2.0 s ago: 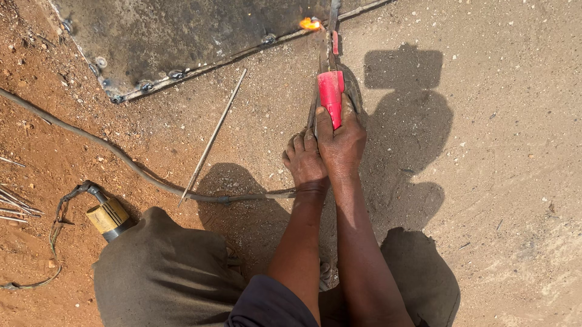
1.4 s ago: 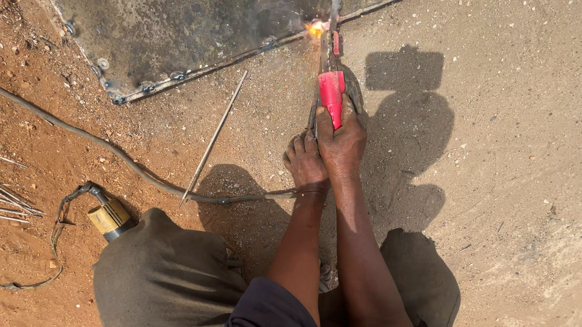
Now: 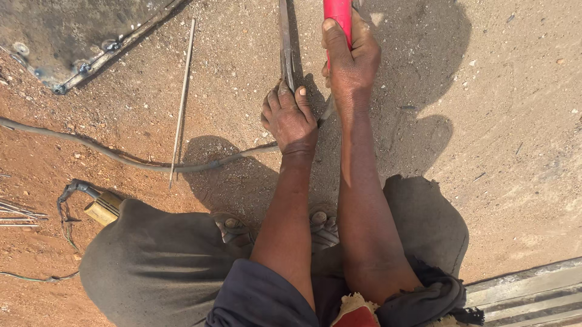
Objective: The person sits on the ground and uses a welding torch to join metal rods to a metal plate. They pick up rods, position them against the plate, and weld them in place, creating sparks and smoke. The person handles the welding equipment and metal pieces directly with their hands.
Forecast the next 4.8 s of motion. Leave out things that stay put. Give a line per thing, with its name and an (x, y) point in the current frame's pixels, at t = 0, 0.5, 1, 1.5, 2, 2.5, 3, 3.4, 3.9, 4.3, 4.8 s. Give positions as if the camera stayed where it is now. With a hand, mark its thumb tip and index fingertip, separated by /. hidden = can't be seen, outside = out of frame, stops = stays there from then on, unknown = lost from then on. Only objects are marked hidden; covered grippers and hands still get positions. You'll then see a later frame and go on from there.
red-handled electrode holder: (337, 13) outside outside outside outside outside outside outside outside outside outside
long metal tongs: (286, 41) (285, 26) (284, 9) (286, 8) (286, 3) (283, 7) outside (283, 3) stops
right hand: (331, 23)/(341, 3) (321, 23)/(334, 5) (321, 24)/(334, 5) (316, 29)/(329, 11) (316, 29)/(334, 13) (309, 25)/(327, 11) (313, 24)/(326, 9) (314, 22)/(323, 8) (312, 24)/(322, 8) (315, 25)/(322, 14) (334, 21)/(330, 18)

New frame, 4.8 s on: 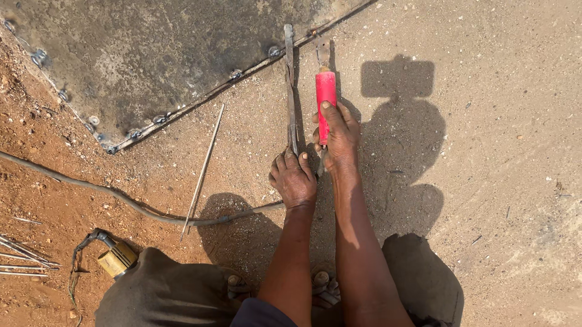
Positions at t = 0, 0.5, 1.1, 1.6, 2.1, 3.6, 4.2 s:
right hand: (326, 104)/(323, 102) (322, 104)/(324, 99) (320, 107)/(319, 100) (314, 105)/(320, 96) stops

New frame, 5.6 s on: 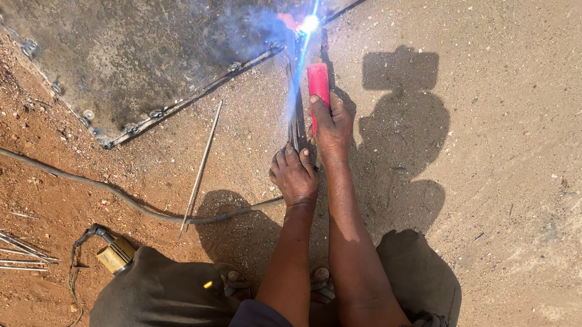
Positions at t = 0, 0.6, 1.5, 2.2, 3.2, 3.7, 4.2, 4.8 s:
red-handled electrode holder: (317, 78) (370, 113) (378, 139) (368, 167) (345, 159) (331, 168) (313, 175) (316, 167)
long metal tongs: (294, 86) (301, 114) (280, 144) (269, 163) stops
thin welding rod: (202, 167) (202, 167) (202, 167) (194, 181) (149, 213) (91, 255) hidden hidden
left hand: (305, 152)/(289, 145) (311, 142)/(294, 136) (288, 143)/(285, 146) (212, 134)/(206, 126) unknown
right hand: (315, 98)/(313, 98) (387, 102)/(372, 102) (390, 123)/(388, 124) (368, 152)/(374, 148) (334, 173)/(340, 160) (328, 175)/(328, 165) (308, 180)/(308, 160) (303, 178)/(304, 160)

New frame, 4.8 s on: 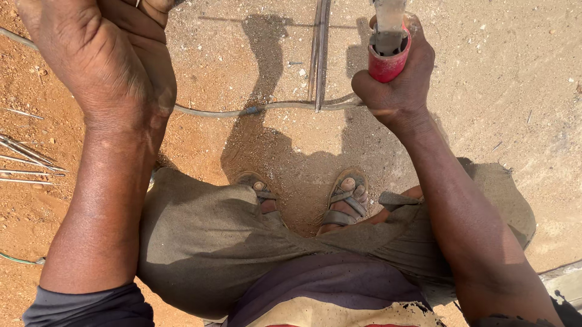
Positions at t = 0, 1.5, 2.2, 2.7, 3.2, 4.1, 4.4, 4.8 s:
red-handled electrode holder: (388, 55) (412, 58) (446, 114) (458, 116) (450, 113) (415, 112) (430, 105) (432, 113)
long metal tongs: (320, 45) hidden (319, 11) outside outside outside outside outside
thin welding rod: hidden hidden (472, 3) outside outside outside outside outside
left hand: outside (399, 32)/(387, 42) (327, 55)/(309, 48) (326, 49)/(311, 48) (324, 46)/(311, 45) (320, 38)/(307, 38) (325, 33)/(311, 35) (325, 32)/(310, 32)
right hand: (367, 72)/(374, 44) (401, 62)/(405, 36) (415, 124)/(489, 105) (428, 121)/(498, 104) (418, 122)/(493, 105) (387, 117)/(457, 105) (402, 111)/(460, 99) (423, 112)/(435, 100)

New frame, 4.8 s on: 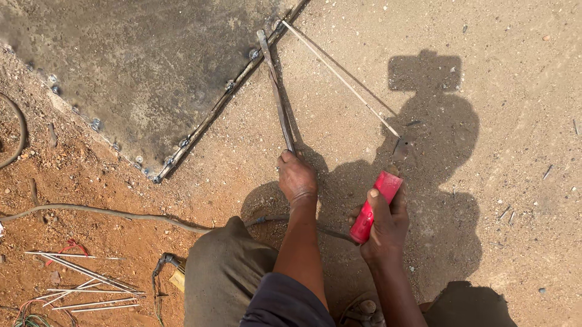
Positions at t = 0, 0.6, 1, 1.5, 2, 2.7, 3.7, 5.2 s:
red-handled electrode holder: (386, 188) (361, 197) (360, 196) (361, 193) (361, 192) (362, 191) (360, 188) (365, 184)
long metal tongs: (277, 95) (276, 95) (276, 95) (278, 98) (275, 93) (277, 92) (274, 91) (277, 116)
thin welding rod: (340, 78) (322, 81) (321, 82) (324, 85) (321, 82) (323, 82) (320, 81) (350, 108)
right hand: (370, 193)/(391, 175) (339, 209)/(385, 185) (339, 207)/(385, 182) (340, 206)/(386, 182) (341, 206)/(385, 181) (341, 204)/(386, 179) (338, 202)/(386, 178) (344, 196)/(386, 173)

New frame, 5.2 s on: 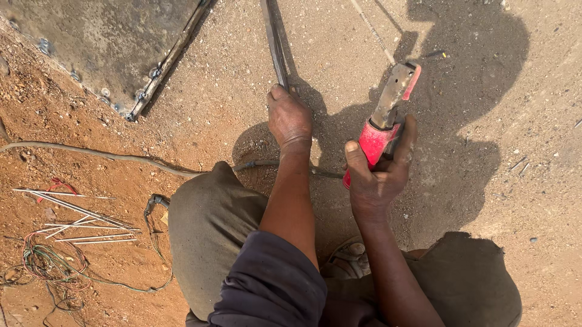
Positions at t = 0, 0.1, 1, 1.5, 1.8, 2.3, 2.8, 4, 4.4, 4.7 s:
red-handled electrode holder: (379, 132) (376, 131) (374, 129) (372, 130) (372, 130) (381, 128) (375, 127) (429, 113) (447, 112) (427, 105)
long metal tongs: (273, 38) (272, 38) (263, 2) (263, 4) (264, 5) (263, 4) (264, 5) (268, 31) (271, 94) (271, 95)
thin welding rod: (370, 25) (367, 26) outside outside outside outside outside (460, 11) hidden hidden
left hand: (290, 89)/(283, 93) (290, 90)/(283, 94) (291, 85)/(282, 90) (291, 87)/(280, 91) (291, 87)/(281, 91) (292, 89)/(281, 92) (291, 88)/(282, 93) (288, 84)/(282, 87) (295, 79)/(286, 73) (297, 85)/(289, 77)
right hand: (353, 146)/(408, 117) (351, 144)/(408, 116) (348, 147)/(404, 116) (345, 147)/(403, 117) (343, 149)/(396, 122) (353, 143)/(408, 112) (348, 142)/(403, 110) (410, 120)/(445, 100) (441, 118)/(434, 119) (424, 111)/(418, 113)

